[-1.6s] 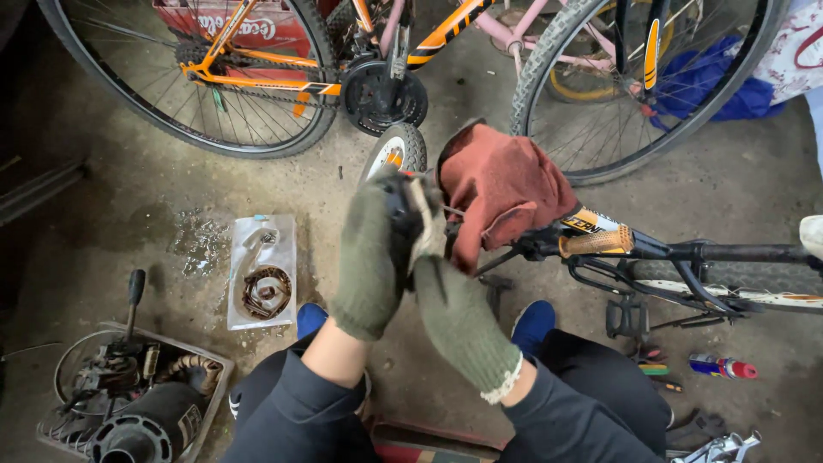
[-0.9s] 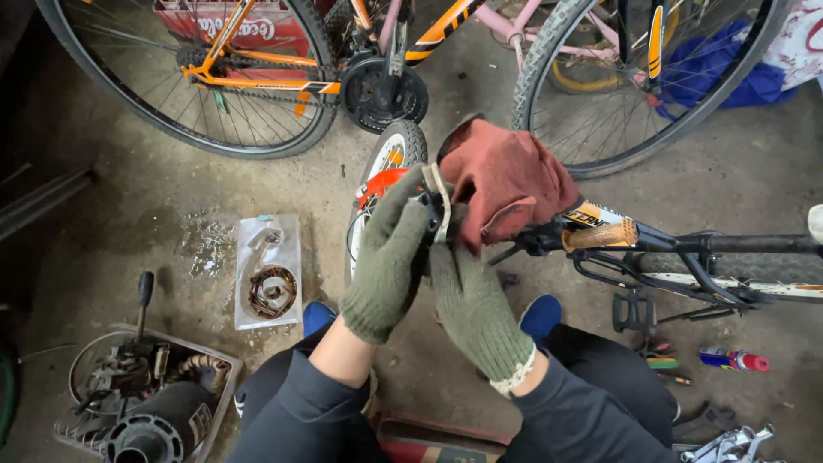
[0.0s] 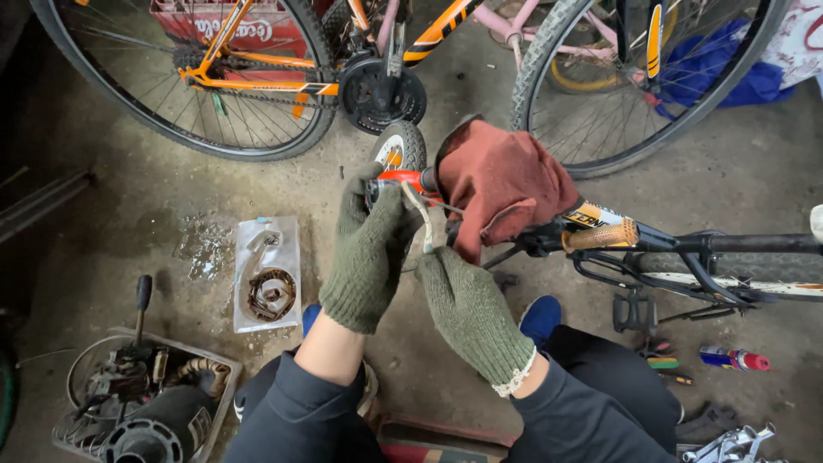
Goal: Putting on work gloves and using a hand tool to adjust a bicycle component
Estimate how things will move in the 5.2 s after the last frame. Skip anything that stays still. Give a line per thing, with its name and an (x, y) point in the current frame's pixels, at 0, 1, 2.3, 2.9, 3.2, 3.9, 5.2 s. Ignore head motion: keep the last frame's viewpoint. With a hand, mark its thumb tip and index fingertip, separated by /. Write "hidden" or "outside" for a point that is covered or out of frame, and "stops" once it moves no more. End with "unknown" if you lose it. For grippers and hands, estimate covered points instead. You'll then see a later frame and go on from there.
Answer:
small black bicycle component: (387, 197) (394, 187) (390, 185) (390, 184) (391, 184) (407, 199) (410, 199)
left hand: (391, 186)/(382, 168) (396, 202)/(375, 155) (371, 193)/(385, 163) (377, 196)/(395, 157) (378, 196)/(390, 154) (399, 208)/(409, 168) (401, 206)/(413, 169)
right hand: (410, 284)/(424, 262) (443, 290)/(431, 256) (440, 301)/(422, 274) (437, 294)/(427, 277) (435, 291)/(422, 285) (438, 284)/(430, 277) (437, 277)/(430, 278)

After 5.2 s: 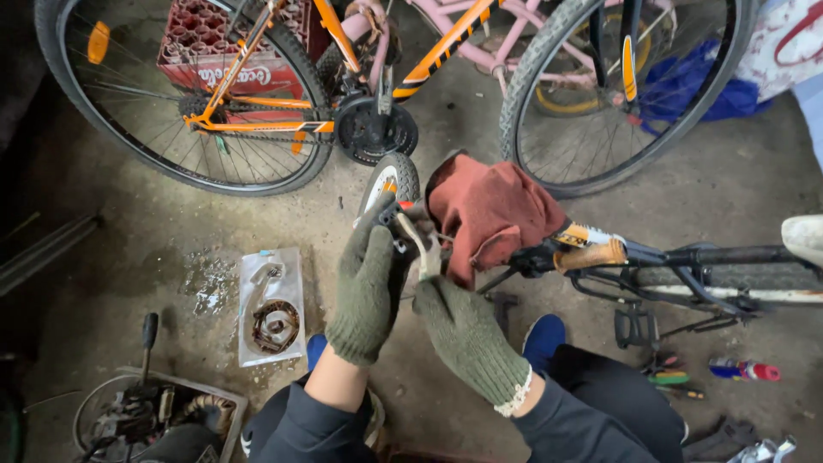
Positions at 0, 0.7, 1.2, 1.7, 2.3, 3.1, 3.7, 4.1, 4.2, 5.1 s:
small black bicycle component: (396, 228) (412, 240) (396, 226) (387, 220) (394, 218) (403, 223) (384, 213) (402, 219) (402, 218) (394, 212)
left hand: (387, 235)/(398, 199) (398, 235)/(402, 196) (385, 224)/(389, 190) (365, 211)/(383, 180) (373, 217)/(381, 191) (382, 217)/(384, 190) (356, 211)/(362, 185) (389, 218)/(387, 187) (391, 216)/(397, 187) (377, 213)/(383, 186)
right hand: (428, 300)/(422, 302) (427, 301)/(422, 285) (420, 309)/(414, 298) (430, 301)/(418, 274) (421, 304)/(413, 283) (427, 298)/(417, 275) (413, 321)/(415, 293) (431, 297)/(423, 271) (403, 317)/(422, 272) (422, 300)/(417, 291)

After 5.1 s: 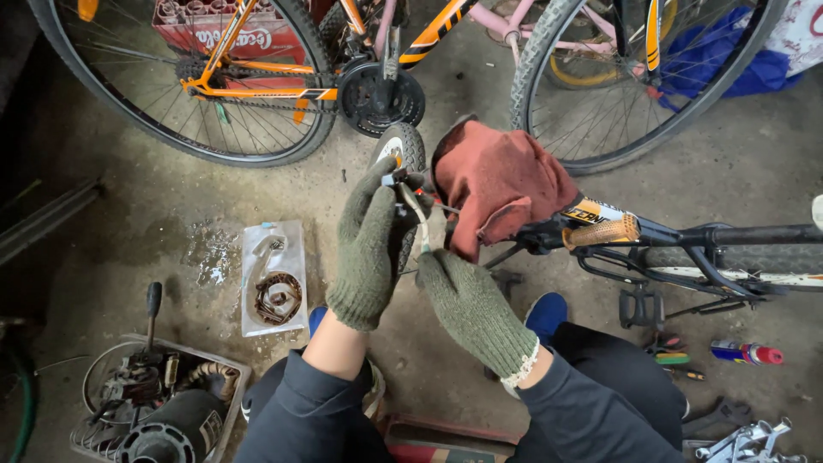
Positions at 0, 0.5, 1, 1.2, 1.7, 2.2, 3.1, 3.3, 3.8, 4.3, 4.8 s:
white toothbrush: (423, 225) (417, 229) (441, 219) (422, 220) (436, 220) (419, 219) (411, 224) (422, 219) (415, 217) (409, 223) (420, 223)
small black bicycle component: (399, 190) (386, 186) (413, 200) (393, 187) (416, 205) (388, 185) (373, 179) (398, 191) (389, 189) (379, 185) (397, 194)
left hand: (381, 190)/(387, 162) (365, 184)/(378, 162) (404, 194)/(401, 170) (380, 188)/(382, 167) (393, 197)/(398, 173) (365, 184)/(370, 165) (358, 180)/(368, 161) (378, 186)/(386, 162) (372, 192)/(373, 164) (366, 188)/(363, 162) (384, 191)/(385, 166)
right hand: (427, 282)/(421, 273) (438, 299)/(420, 266) (432, 267)/(429, 258) (429, 287)/(421, 263) (433, 272)/(425, 259) (427, 280)/(417, 266) (416, 272)/(419, 253) (420, 263)/(425, 244) (411, 263)/(419, 245) (419, 285)/(407, 257) (415, 279)/(416, 262)

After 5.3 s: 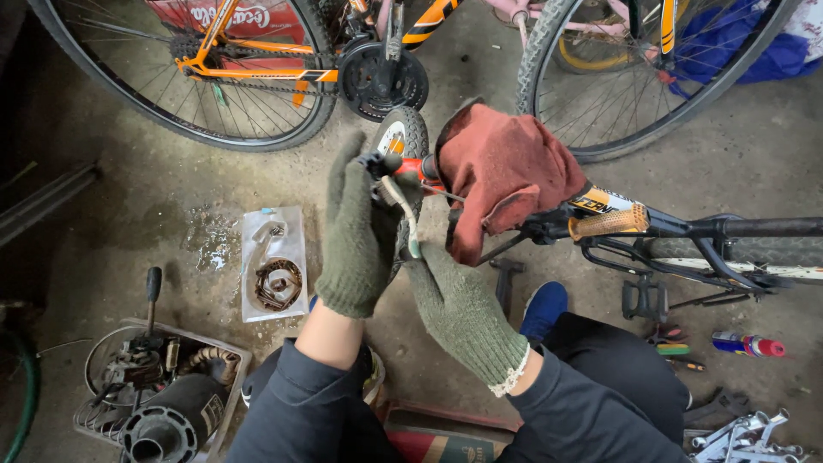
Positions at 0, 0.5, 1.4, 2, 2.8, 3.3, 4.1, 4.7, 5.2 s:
white toothbrush: (410, 219) (419, 214) (418, 220) (422, 224) (421, 217) (400, 250) (417, 259) (411, 259) (409, 261)
small black bicycle component: (379, 174) (400, 176) (403, 199) (406, 197) (406, 194) (368, 169) (402, 175) stops
left hand: (363, 162)/(365, 141) (378, 163)/(385, 140) (355, 173)/(384, 150) (377, 166)/(409, 177) (388, 168)/(397, 154) (372, 152)/(379, 145) (424, 169)/(422, 160) (425, 173)/(424, 163) (430, 165)/(430, 172)
right hand: (419, 281)/(413, 252) (416, 275)/(419, 257) (424, 266)/(422, 248) (429, 281)/(432, 249) (421, 266)/(430, 254) (477, 246)/(471, 233) (499, 195)/(517, 162) (512, 203)/(517, 178) (519, 200)/(531, 177)

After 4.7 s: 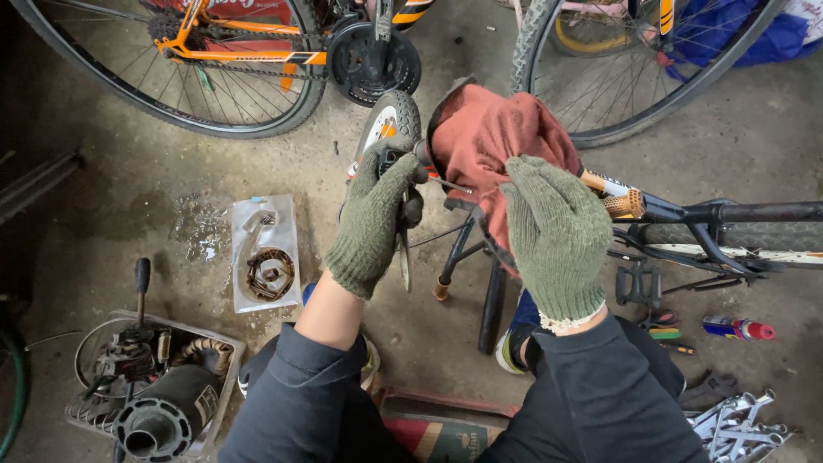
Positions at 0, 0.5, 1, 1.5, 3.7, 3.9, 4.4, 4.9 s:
small black bicycle component: (391, 161) (391, 163) (394, 163) (400, 168) (367, 160) (379, 170) (383, 176) (396, 188)
red cloth: (499, 154) (503, 156) (515, 152) (508, 160) (503, 331) (467, 322) (442, 262) (440, 254)
left hand: (417, 162)/(417, 152) (423, 154)/(423, 161) (411, 160)/(417, 155) (416, 166)/(425, 156) (397, 159)/(390, 152) (407, 174)/(401, 167) (402, 181)/(395, 176) (411, 197)/(406, 187)
right hand: (507, 193)/(512, 167) (514, 190)/(526, 166) (555, 192)/(530, 218) (549, 153)/(560, 151) (474, 285)/(451, 252) (433, 248)/(436, 230) (447, 219)/(451, 213) (467, 189)/(465, 195)

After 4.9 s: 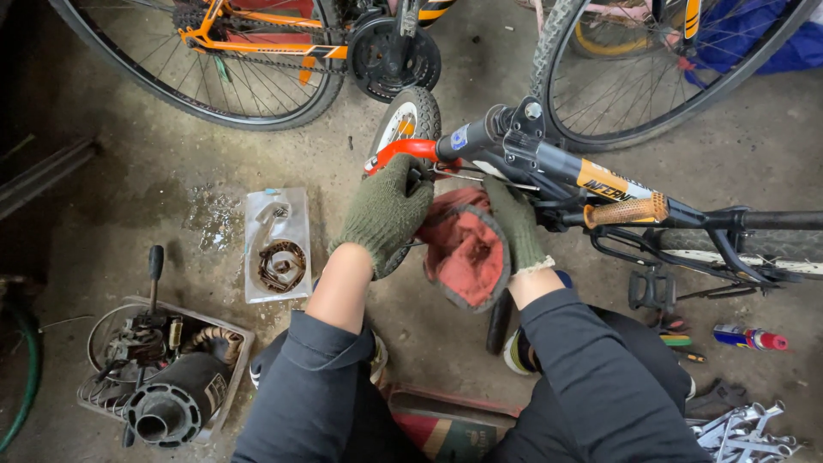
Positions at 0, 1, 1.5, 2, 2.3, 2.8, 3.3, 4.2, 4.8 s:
white toothbrush: hidden (350, 225) (352, 230) (376, 243) (389, 251) (409, 262) (400, 266) (384, 272) hidden
small black bicycle component: (414, 180) hidden hidden (388, 160) (388, 160) (390, 170) (389, 174) (399, 173) (407, 175)
red cloth: (463, 248) (472, 307) stops
thin brake cable with metal end: (476, 179) hidden hidden (376, 141) (374, 143) (373, 156) (374, 163) (389, 164) (390, 163)
left hand: (429, 190)/(424, 180) (445, 176)/(441, 162) (436, 164)/(433, 154) (417, 155)/(402, 149) (417, 156)/(400, 150) (425, 164)/(415, 161) (425, 156)/(417, 158) (435, 170)/(428, 177) (435, 170)/(421, 171)
right hand: (485, 184)/(482, 190) (451, 183)/(451, 167) (428, 213)/(436, 210) (423, 240)/(427, 225) (423, 243)/(425, 229) (424, 244)/(428, 230) (418, 252)/(427, 224) (415, 260)/(421, 233) (420, 270)/(426, 241)

